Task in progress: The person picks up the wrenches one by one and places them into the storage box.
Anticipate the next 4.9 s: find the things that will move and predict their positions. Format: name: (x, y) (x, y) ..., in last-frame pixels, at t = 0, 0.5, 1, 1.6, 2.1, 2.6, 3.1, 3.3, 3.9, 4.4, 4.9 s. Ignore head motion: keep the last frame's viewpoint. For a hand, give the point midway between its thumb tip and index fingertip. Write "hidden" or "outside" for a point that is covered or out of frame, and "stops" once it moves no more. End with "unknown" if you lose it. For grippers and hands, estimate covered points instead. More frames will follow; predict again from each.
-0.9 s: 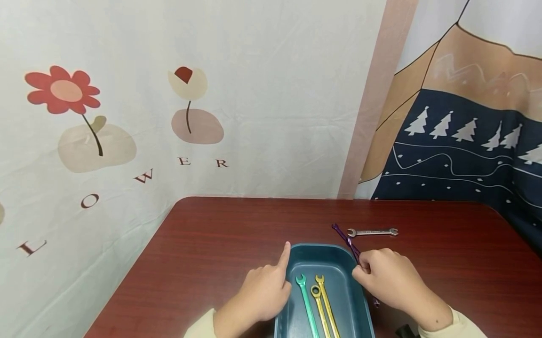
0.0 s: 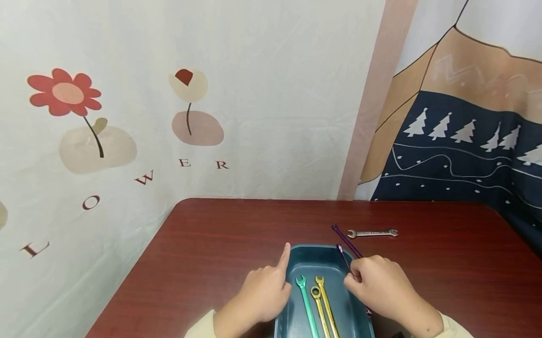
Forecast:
shiny purple wrench: (353, 279) (346, 285) (338, 289) (333, 292) (333, 296) (334, 298) (335, 303) stops
right hand: (349, 283) (341, 289) (334, 292) (330, 295) (330, 297) (330, 299) (332, 302) stops

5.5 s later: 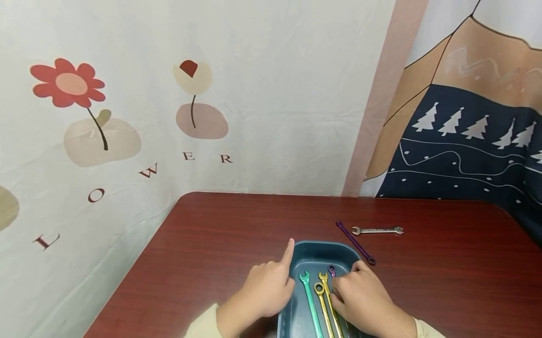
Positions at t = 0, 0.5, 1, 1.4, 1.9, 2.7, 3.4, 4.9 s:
right hand: (331, 299) (327, 289) (327, 281) (341, 273) (348, 250) (362, 236) (367, 237) (370, 242)

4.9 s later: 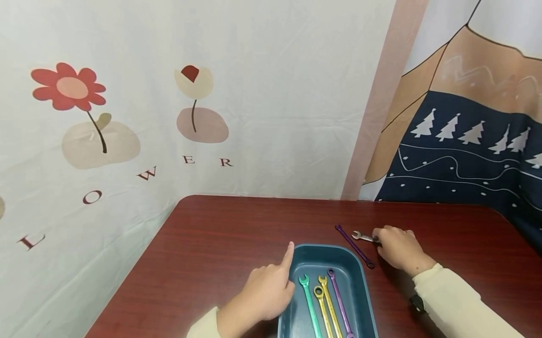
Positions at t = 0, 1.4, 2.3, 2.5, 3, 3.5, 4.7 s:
silver wrench: (377, 240) (381, 259) stops
right hand: (369, 245) (373, 263) stops

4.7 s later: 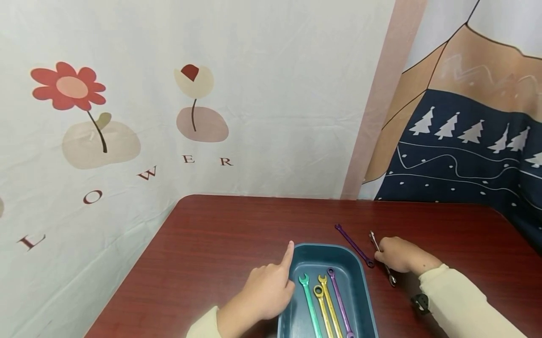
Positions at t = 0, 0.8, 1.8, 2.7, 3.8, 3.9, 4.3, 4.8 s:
silver wrench: (383, 258) (381, 255) (376, 257) (366, 263) (342, 278) (340, 280) (334, 288) (328, 294)
right hand: (374, 262) (372, 260) (369, 261) (359, 266) (336, 281) (334, 283) (329, 288) (323, 295)

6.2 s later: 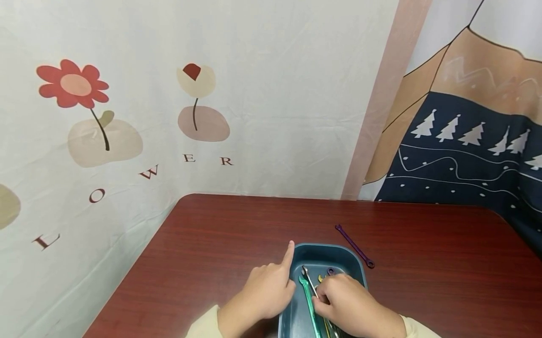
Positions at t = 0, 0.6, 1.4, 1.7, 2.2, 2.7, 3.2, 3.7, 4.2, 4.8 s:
silver wrench: (320, 304) (317, 311) (314, 321) (312, 321) (310, 322) (308, 323) (302, 323) stops
right hand: (314, 306) (312, 317) (306, 328) (307, 329) (306, 334) (304, 333) (303, 334) (301, 329) (305, 300) (333, 270)

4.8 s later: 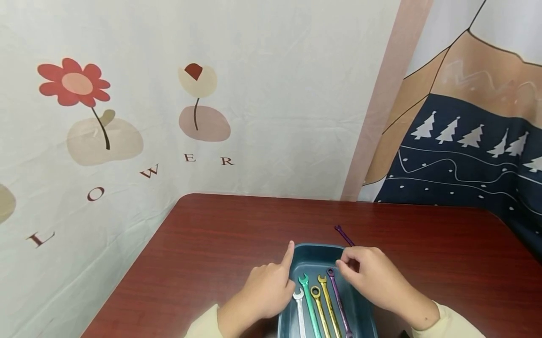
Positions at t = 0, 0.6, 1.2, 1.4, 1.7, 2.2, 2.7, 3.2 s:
right hand: (333, 270) (348, 247) (348, 249) (348, 249) (347, 251) (350, 252) (355, 260) (356, 264)

